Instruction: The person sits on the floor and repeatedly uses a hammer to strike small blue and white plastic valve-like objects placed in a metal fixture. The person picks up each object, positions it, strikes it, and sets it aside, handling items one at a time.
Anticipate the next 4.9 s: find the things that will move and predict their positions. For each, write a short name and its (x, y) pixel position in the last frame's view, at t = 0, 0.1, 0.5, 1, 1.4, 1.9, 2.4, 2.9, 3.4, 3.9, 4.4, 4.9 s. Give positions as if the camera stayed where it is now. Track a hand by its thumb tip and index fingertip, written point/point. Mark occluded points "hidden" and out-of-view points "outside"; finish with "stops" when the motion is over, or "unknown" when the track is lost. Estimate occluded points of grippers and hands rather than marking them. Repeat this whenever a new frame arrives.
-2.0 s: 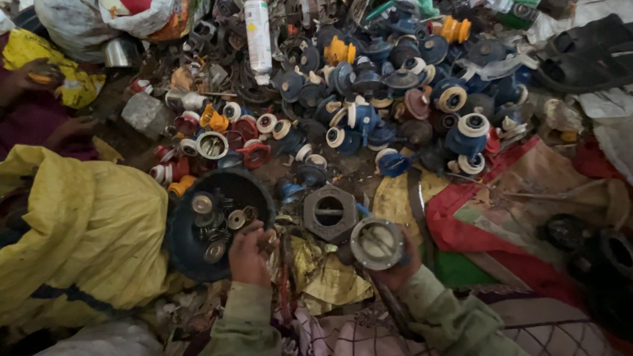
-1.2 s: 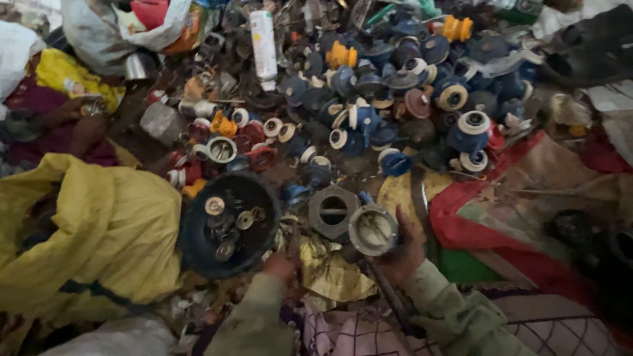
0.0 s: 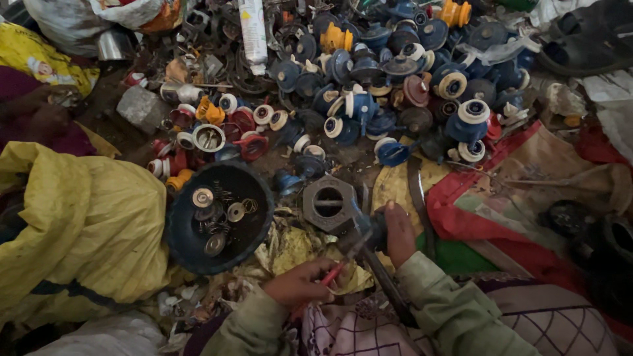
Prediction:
blue regulator body with open metal rim: (369, 229) (370, 228) (366, 226) (309, 197) (310, 195) (308, 198) (310, 197) (308, 197) (309, 197) (304, 196) (291, 195) (309, 197)
red-handled pliers: (342, 263) (341, 261) (337, 256) (306, 221) (312, 221) (311, 223) (312, 221) (312, 221) (311, 222) (307, 220) (302, 220) (309, 221)
hammer: (376, 269) (376, 269) (376, 269) (376, 269) (344, 253) (342, 261) (339, 263) (339, 260) (332, 261) (237, 239) (344, 229) (204, 262)
left hand: (327, 292)/(341, 277) (332, 290)/(339, 278) (348, 288)/(341, 260) (319, 240)/(308, 228) (323, 238)/(309, 224) (322, 242)/(308, 228) (317, 238)/(303, 219) (318, 239)/(302, 220) (314, 234)/(307, 224) (311, 233)/(307, 228) (316, 239)/(304, 234) (321, 234)/(315, 244)
right hand: (393, 205)/(379, 214) (394, 205)/(380, 213) (386, 203)/(384, 207) (369, 214)/(374, 208) (368, 277)/(381, 263) (405, 259)/(411, 254) (401, 256)/(405, 253) (393, 256)/(402, 252) (387, 259)/(404, 250) (413, 220)/(398, 227) (383, 218)/(385, 240) (364, 222)/(362, 234)

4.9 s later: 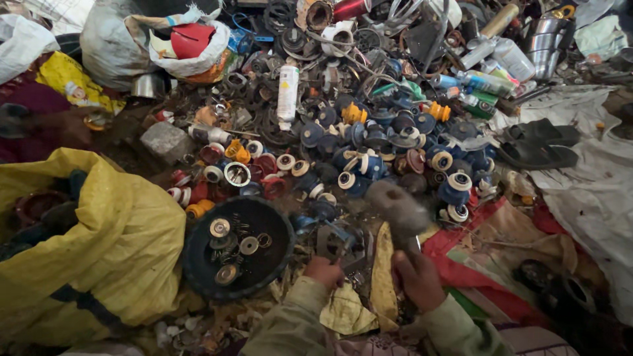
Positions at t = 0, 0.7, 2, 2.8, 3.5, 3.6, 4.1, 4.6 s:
blue regulator body with open metal rim: (334, 238) (333, 237) (335, 239) (343, 238) (362, 246) (363, 247) (355, 244) (340, 262)
red-handled pliers: (334, 259) (337, 259) (331, 262) (334, 261) (348, 276) (346, 279) (341, 277) (330, 290)
hammer: (401, 218) (447, 170) (392, 208) (393, 233) (413, 278) (415, 278) (421, 276) (408, 292)
left hand: (343, 273)/(337, 282) (339, 266)/(330, 269) (339, 272)/(327, 272) (339, 271)/(330, 269) (348, 296)/(341, 274) (345, 303)/(342, 280) (340, 297)/(334, 280) (330, 308)/(324, 293)
right hand: (398, 255)/(393, 267) (429, 215)/(413, 228) (391, 237)/(393, 246) (394, 263)/(399, 284) (401, 272)/(408, 286) (400, 274)/(409, 287) (406, 271)/(417, 285) (388, 309)/(396, 310)

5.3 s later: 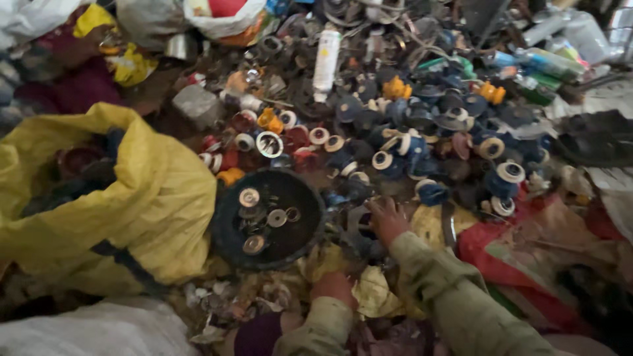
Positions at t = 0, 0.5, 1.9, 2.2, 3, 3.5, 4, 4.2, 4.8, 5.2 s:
blue regulator body with open metal rim: (343, 242) (347, 241) (352, 245) (352, 246) (368, 244) (372, 239) (373, 246) (373, 246) (388, 257) (417, 260)
red-handled pliers: (339, 267) (346, 265) (352, 270) (350, 269) (348, 266) (355, 262) (358, 264) (359, 267) (369, 277) (388, 281)
small metal ring: hidden hidden hidden hidden hidden hidden hidden (397, 232) (274, 244) (274, 244)
left hand: (353, 294)/(342, 299) (355, 288)/(343, 288) (353, 293)/(344, 298) (353, 289)/(345, 288) (352, 291)/(349, 266) (356, 275)/(352, 264) (357, 281)/(347, 285) (359, 283)/(352, 281) (377, 291)/(374, 286) (375, 304)/(387, 289)
right hand: (371, 223)/(368, 202) (377, 211)/(379, 206) (381, 230)/(385, 212) (372, 209)/(382, 203) outside (615, 232)/(622, 225) (403, 265)/(411, 262) (397, 240)/(405, 237) (417, 276)/(424, 256) (423, 263)/(416, 250)

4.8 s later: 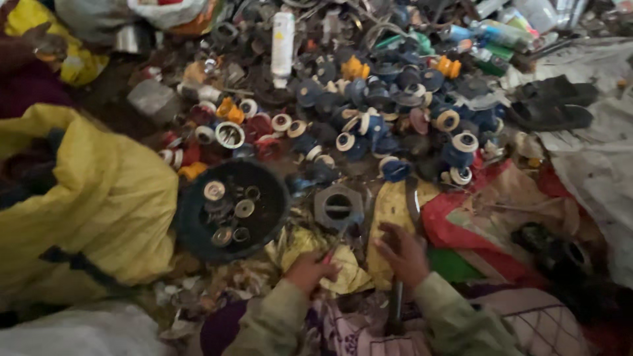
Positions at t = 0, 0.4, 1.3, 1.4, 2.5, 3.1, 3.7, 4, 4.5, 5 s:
blue regulator body with open metal rim: (348, 232) (379, 232) (382, 237) (380, 239) (390, 232) (384, 230) (352, 238) stops
red-handled pliers: (330, 253) (349, 256) (357, 263) (356, 264) (366, 258) (363, 257) (330, 258) (326, 259) (325, 258) (325, 252)
hammer: (398, 287) (398, 287) (398, 287) (398, 287) (398, 287) (398, 287) (400, 250) (397, 254) (403, 248) (365, 232)
left hand: (339, 266)/(336, 262) (336, 279)/(349, 263) (352, 289)/(355, 263) (352, 288)/(352, 259) (352, 288)/(353, 268) (350, 282)/(348, 265) (327, 274)/(323, 269) (319, 275)/(317, 267) (320, 264)/(316, 261) (316, 263)/(313, 261)
right hand: (379, 247)/(384, 227) (387, 235)/(380, 222) (395, 222)/(384, 228) (395, 223)/(385, 229) (397, 219)/(393, 227) (393, 218)/(391, 227) (390, 241)/(406, 240) (380, 262)/(393, 266) (387, 253)/(390, 254) (370, 250)/(378, 241)

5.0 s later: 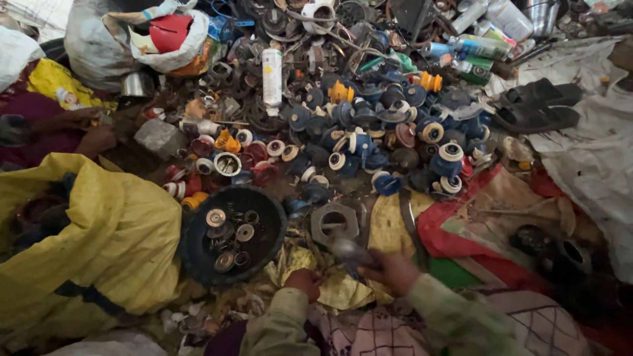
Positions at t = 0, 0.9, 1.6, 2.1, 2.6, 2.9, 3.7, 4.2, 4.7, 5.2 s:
blue regulator body with open metal rim: (348, 262) (348, 259) (355, 264) (347, 249) (352, 265) (353, 267) (309, 235) outside hidden hidden
red-handled pliers: (324, 276) (326, 279) (330, 280) (324, 272) (327, 282) (326, 281) (285, 283) (31, 268) (242, 282) (295, 283)
hammer: (356, 255) (363, 242) (374, 231) (406, 229) (403, 242) (390, 251) (392, 240) (380, 245) (384, 236) (392, 250)
left hand: (316, 288)/(313, 285) (321, 288)/(317, 285) (320, 297)/(319, 295) (318, 288)/(319, 276) (322, 290)/(318, 286) (316, 297)/(316, 285) (293, 307)/(282, 291) (43, 252)/(66, 245) (245, 283)/(255, 291) (298, 294)/(294, 309)
right hand: (365, 272)/(373, 262) (363, 257)/(379, 258) (375, 248)/(389, 247) (400, 249)/(401, 250) (396, 257)/(397, 262) (380, 262)/(379, 253) (376, 263)/(392, 262) (365, 266)/(382, 259) (377, 262)/(394, 249) (401, 238)/(418, 231)

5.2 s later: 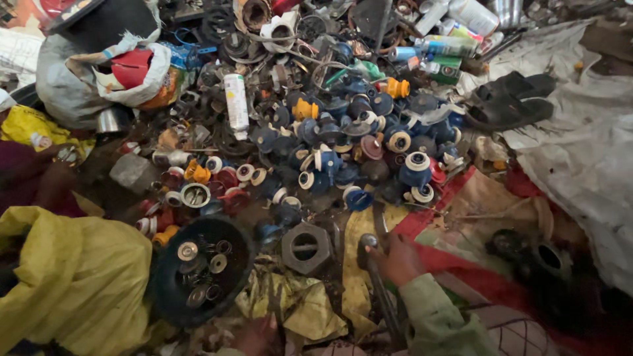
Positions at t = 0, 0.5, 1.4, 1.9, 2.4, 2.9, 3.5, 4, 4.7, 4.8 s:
hammer: (374, 259) (392, 264) stops
blue regulator with white collar: (326, 162) (326, 162) (354, 228) (339, 275) (276, 239) (299, 244) (281, 244) (289, 246) (306, 266) (305, 264)
left hand: (276, 313)/(274, 328) (312, 230)/(301, 220) (323, 213)/(330, 227) (350, 302)/(326, 267) (289, 259)/(276, 238) (310, 261)/(284, 241) (302, 257)/(273, 244) (306, 257)/(276, 241) (316, 273)/(315, 272) (317, 274)/(316, 272)
right hand: (369, 249)/(387, 241) (355, 254)/(367, 240) (377, 228)/(365, 227) (356, 261)/(333, 269) (357, 248)/(359, 246) (356, 246)/(358, 244) (356, 245)/(359, 244) (358, 246)/(360, 246) (373, 280)/(386, 278) (372, 281)/(379, 278)

